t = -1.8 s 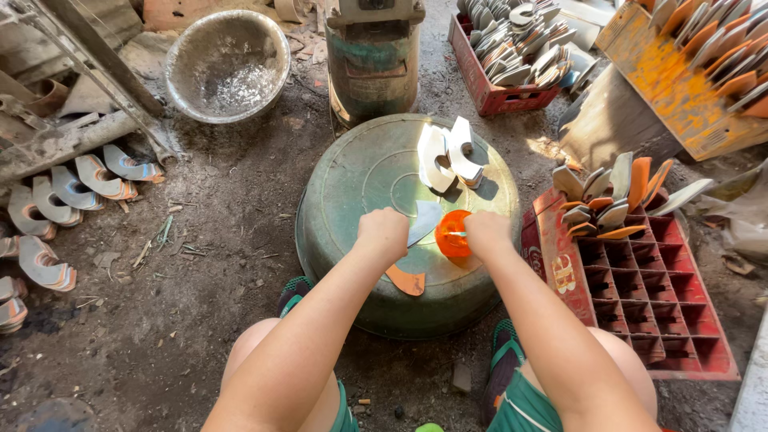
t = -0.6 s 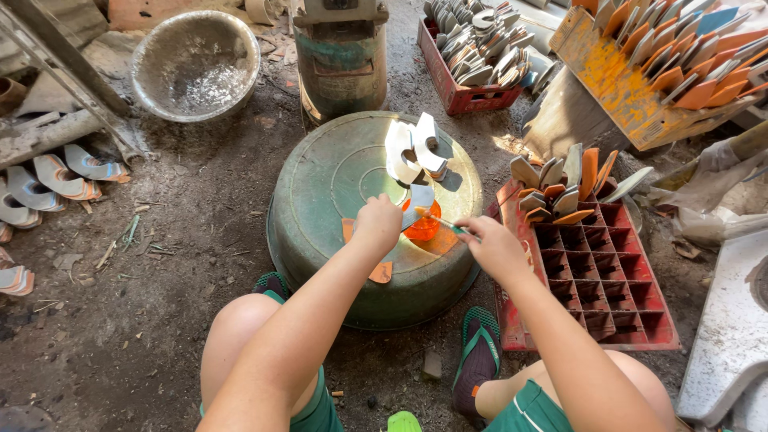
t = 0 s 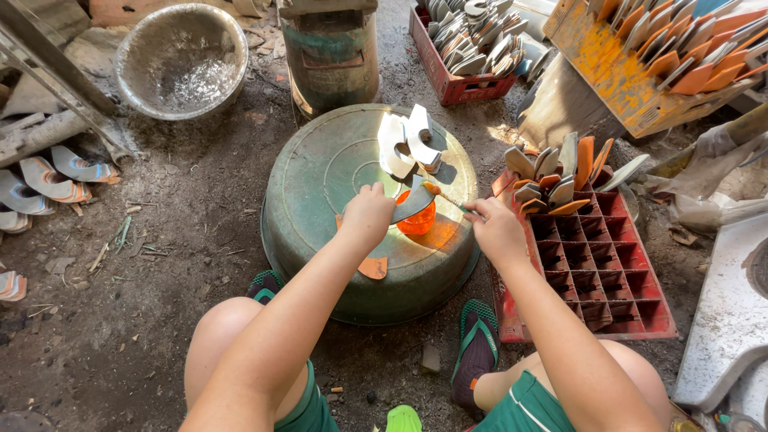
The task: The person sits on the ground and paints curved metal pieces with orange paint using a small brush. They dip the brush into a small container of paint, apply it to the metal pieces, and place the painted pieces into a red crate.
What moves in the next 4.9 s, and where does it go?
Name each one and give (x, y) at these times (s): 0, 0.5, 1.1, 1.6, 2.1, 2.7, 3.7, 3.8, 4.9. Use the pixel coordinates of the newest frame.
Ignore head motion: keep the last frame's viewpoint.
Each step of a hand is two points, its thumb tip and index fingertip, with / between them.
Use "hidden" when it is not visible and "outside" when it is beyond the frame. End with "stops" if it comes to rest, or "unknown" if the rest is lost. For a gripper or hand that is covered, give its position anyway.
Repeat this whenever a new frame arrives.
gray curved metal piece: (414, 200) (418, 211) (414, 222) (411, 205) (376, 170) (371, 190) (396, 228) (395, 227) (369, 222)
small green-handled brush: (449, 199) (450, 196) (446, 205) (455, 197) (440, 206) (410, 211) (423, 212) (428, 207) (413, 205)
left hand: (376, 220)/(382, 214) (377, 223)/(388, 219) (371, 227)/(390, 221) (370, 227)/(387, 210) (376, 211)/(362, 189) (360, 184)/(380, 179) (378, 224)/(401, 223) (378, 224)/(402, 222) (353, 220)/(376, 214)
right hand: (466, 214)/(464, 208) (472, 211)/(471, 201) (471, 213)/(468, 205) (480, 204)/(474, 195) (460, 210)/(458, 209) (428, 206)/(428, 207) (448, 220)/(446, 213) (450, 218)/(448, 212) (435, 201)/(436, 206)

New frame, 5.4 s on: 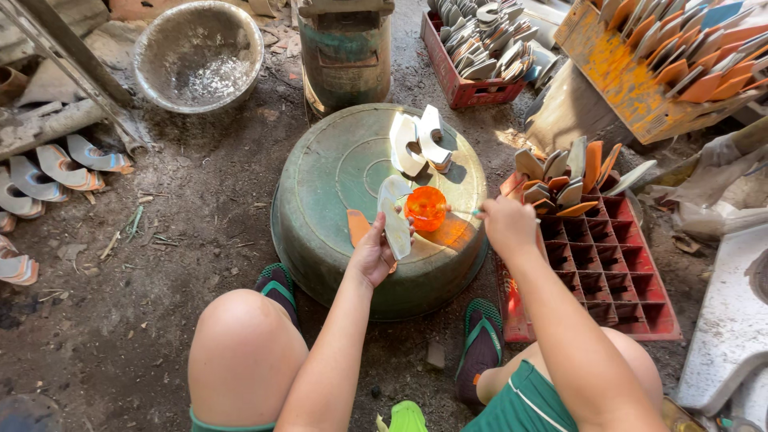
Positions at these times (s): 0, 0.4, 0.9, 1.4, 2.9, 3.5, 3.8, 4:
gray curved metal piece: (392, 216) (393, 215) (390, 214) (395, 217) (407, 219) (409, 222) (407, 218) (398, 213)
small green-handled brush: (456, 212) (483, 163) (449, 206) (480, 195) (445, 198) (434, 208) (454, 192) (447, 198)
left hand: (379, 212)/(399, 209) (378, 213)/(397, 210) (375, 212)/(395, 207) (380, 214)/(399, 210) (393, 215)/(416, 218) (393, 216)/(415, 219) (392, 214)/(414, 213) (384, 210)/(405, 204)
right hand: (479, 211)/(485, 209) (503, 177)/(511, 173) (465, 209)/(472, 209) (499, 201)/(507, 201) (466, 212)/(466, 203) (460, 220)/(460, 210) (468, 209)/(473, 199) (464, 217)/(469, 208)

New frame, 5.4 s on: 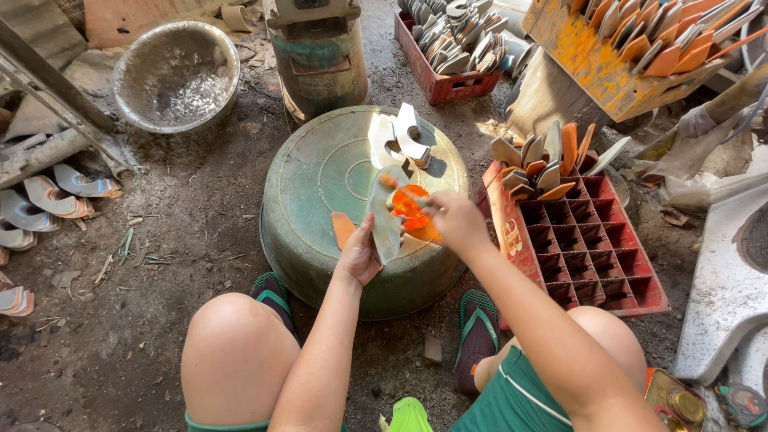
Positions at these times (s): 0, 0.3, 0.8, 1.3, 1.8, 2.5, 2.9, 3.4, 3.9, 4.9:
gray curved metal piece: (383, 214) (378, 210) (380, 214) (382, 216) (369, 213) (348, 160) (349, 155) (355, 155) (411, 201) (608, 178)
small green-handled brush: (410, 196) (419, 190) (397, 205) (422, 175) (426, 176) (422, 157) (413, 137) (419, 204) (454, 225) (454, 225)
left hand: (367, 213)/(389, 208) (363, 210)/(385, 204) (362, 212)/(384, 206) (365, 213)/(388, 211) (345, 214)/(375, 207) (328, 145)/(360, 152) (329, 140)/(361, 149) (338, 144)/(366, 159) (408, 209)/(388, 168) (634, 185)/(601, 183)
right hand: (430, 209)/(429, 204) (433, 206)/(436, 197) (426, 219)/(422, 210) (441, 199)/(442, 189) (451, 194)/(448, 184) (432, 183)/(435, 167) (425, 166)/(429, 155) (434, 199)/(434, 200) (508, 186)/(513, 177) (650, 177)/(656, 163)

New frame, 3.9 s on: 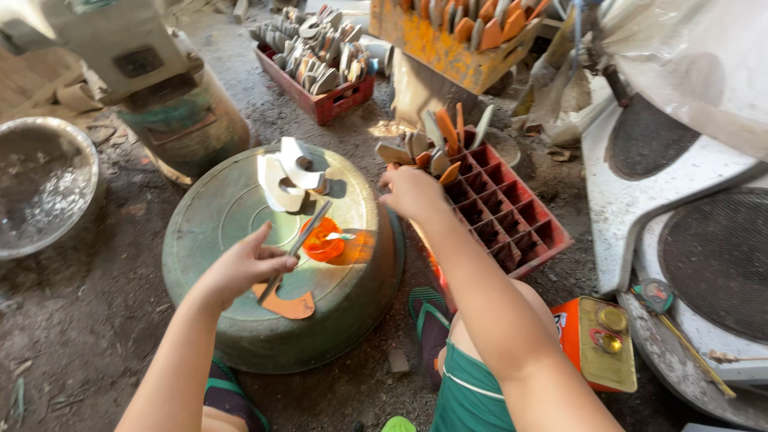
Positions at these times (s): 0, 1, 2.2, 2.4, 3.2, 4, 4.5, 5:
gray curved metal piece: (296, 248) (468, 160) hidden hidden hidden (451, 116) stops
left hand: (293, 259)/(266, 224) (495, 155)/(472, 161) (488, 158)/(477, 164) (486, 163)/(475, 165) (463, 124)/(467, 123) (474, 146)/(471, 135) (475, 146)/(472, 131) (475, 142)/(470, 129)
right hand: (383, 199)/(386, 189) (502, 144)/(502, 132) (490, 152)/(494, 143) (493, 150)/(498, 143) (483, 144)/(488, 138) (480, 147)/(481, 135) (478, 149)/(482, 136) (484, 143)/(485, 137)

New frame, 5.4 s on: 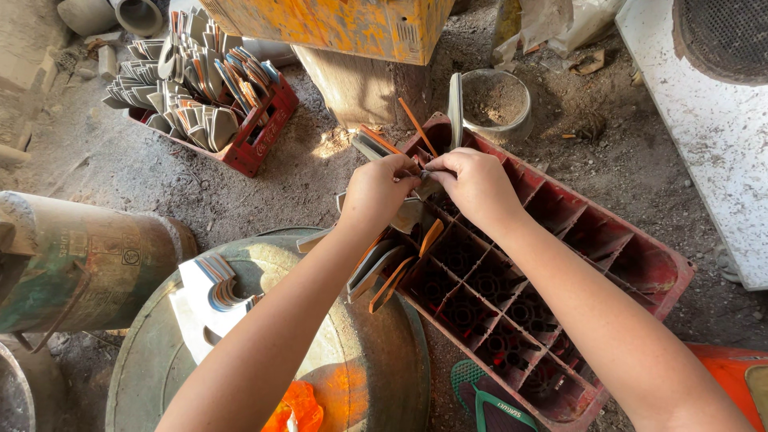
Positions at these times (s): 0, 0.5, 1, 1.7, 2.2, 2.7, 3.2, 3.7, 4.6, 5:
gray curved metal piece: (370, 148) (370, 148) (370, 148) (388, 167) (380, 157) (383, 156) (383, 158) (376, 162) (378, 167) (371, 163)
orange curved metal piece: (380, 140) (380, 140) (380, 140) (380, 140) (391, 154) (362, 132) (369, 137) (378, 117) (381, 137) (391, 139)
left hand: (416, 184)/(413, 171) (410, 179)/(413, 170) (405, 179)/(403, 169) (375, 162)/(381, 151) (356, 152)/(351, 130) (360, 148)/(345, 128) (353, 148)/(350, 131) (343, 145)/(346, 134) (341, 151)/(350, 148) (330, 142)/(341, 133)
right hand: (432, 178)/(431, 167) (430, 178)/(424, 161) (432, 172)/(423, 161) (419, 151)/(416, 135) (372, 138)/(377, 128) (376, 134)/(380, 131) (384, 133)/(385, 130) (388, 110)/(393, 113) (388, 125)/(390, 121) (411, 123)/(413, 115)

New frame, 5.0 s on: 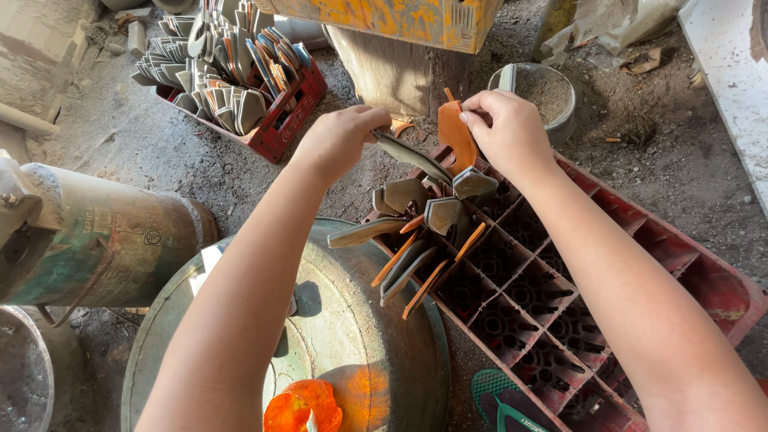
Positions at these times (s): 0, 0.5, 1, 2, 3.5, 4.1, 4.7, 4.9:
gray curved metal piece: (410, 156) (406, 159) (408, 158) (406, 158) (375, 152) (380, 152) (385, 148) (386, 148)
orange curved metal piece: (456, 134) (461, 135) (427, 117) (404, 119) hidden hidden hidden hidden
left hand: (373, 131)/(386, 123) (369, 140)/(379, 130) (368, 132)/(385, 128) (371, 145)/(382, 133) (365, 158)/(349, 131) (356, 145)/(358, 132) (372, 147)/(368, 139) (372, 147)/(368, 140)
right hand: (463, 117)/(466, 108) (467, 113)/(470, 106) (433, 101)/(434, 100) (429, 121)/(418, 114) (386, 154)/(391, 153) (395, 152)/(396, 152) (398, 155)/(401, 148) (397, 157)/(405, 147)

